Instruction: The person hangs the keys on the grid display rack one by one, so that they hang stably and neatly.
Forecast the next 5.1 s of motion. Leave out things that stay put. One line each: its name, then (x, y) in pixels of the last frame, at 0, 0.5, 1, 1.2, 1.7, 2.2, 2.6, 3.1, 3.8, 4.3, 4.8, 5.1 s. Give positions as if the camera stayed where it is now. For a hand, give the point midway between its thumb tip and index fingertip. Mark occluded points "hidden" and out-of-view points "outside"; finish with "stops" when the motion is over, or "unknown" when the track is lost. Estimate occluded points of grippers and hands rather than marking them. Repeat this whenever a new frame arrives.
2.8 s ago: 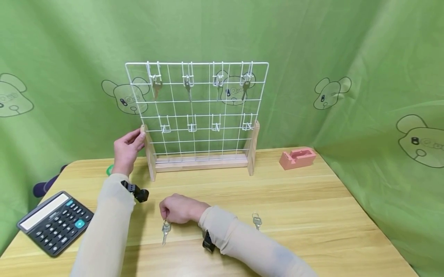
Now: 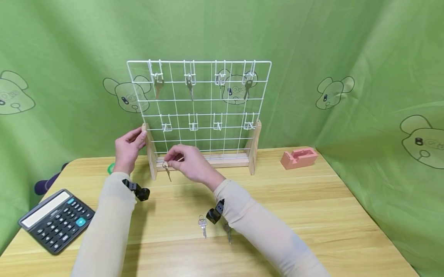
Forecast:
silver key on a ring: (167, 171) (166, 161) (164, 152) (164, 149) (165, 141) (165, 139) stops
right hand: (179, 162) (177, 152) (175, 143) (175, 140) (175, 133) (177, 131) (178, 131) (179, 132) (184, 141) (187, 156) (199, 174) (206, 188)

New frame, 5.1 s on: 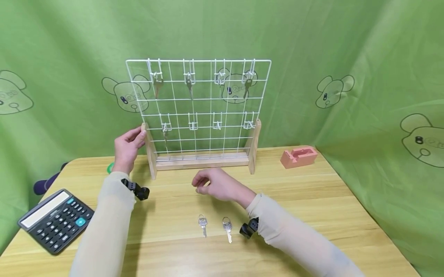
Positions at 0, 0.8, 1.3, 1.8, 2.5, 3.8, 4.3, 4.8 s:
brass-toned key on a ring: (203, 225) (203, 225) (203, 225) (204, 224) (203, 220) (200, 194) (199, 182) (198, 171)
right hand: (206, 187) (214, 210) (214, 214) (215, 213) (213, 209) (211, 188) (211, 174) (210, 164)

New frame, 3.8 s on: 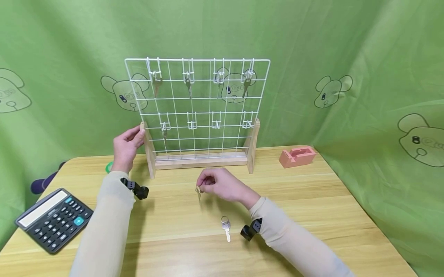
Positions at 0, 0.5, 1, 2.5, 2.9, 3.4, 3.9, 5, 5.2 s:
brass-toned key on a ring: (199, 193) (198, 181) (197, 170) (192, 144) (193, 140) (193, 136) stops
right hand: (210, 187) (210, 174) (209, 163) (205, 136) (205, 133) (205, 129) (205, 129) (215, 151) (219, 160)

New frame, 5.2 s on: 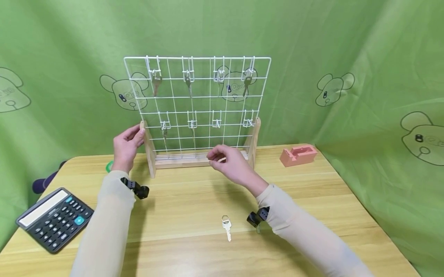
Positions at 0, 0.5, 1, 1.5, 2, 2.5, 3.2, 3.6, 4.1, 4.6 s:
silver key on a ring: (227, 227) (227, 227) (227, 227) (227, 227) (227, 227) (227, 228) (225, 223) (225, 222) (226, 212) (225, 203)
right hand: (220, 160) (226, 179) (234, 195) (237, 207) (236, 214) (237, 214) (237, 211) (237, 210) (237, 204) (237, 194)

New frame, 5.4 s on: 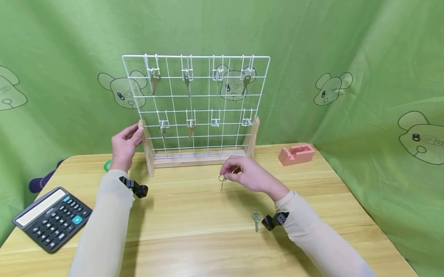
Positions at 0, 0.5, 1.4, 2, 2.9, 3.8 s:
silver key on a ring: (223, 182) (220, 170) (217, 151) (218, 143) (219, 134) (216, 131)
right hand: (233, 175) (232, 161) (229, 143) (230, 135) (232, 126) (233, 126)

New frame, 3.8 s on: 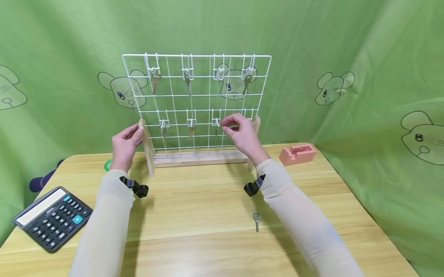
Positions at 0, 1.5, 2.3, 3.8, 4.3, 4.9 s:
silver key on a ring: (257, 219) (257, 219) (257, 219) (257, 219) (254, 211) (252, 196)
right hand: (233, 126) (253, 174) (264, 199) (265, 206) (265, 200) (263, 188)

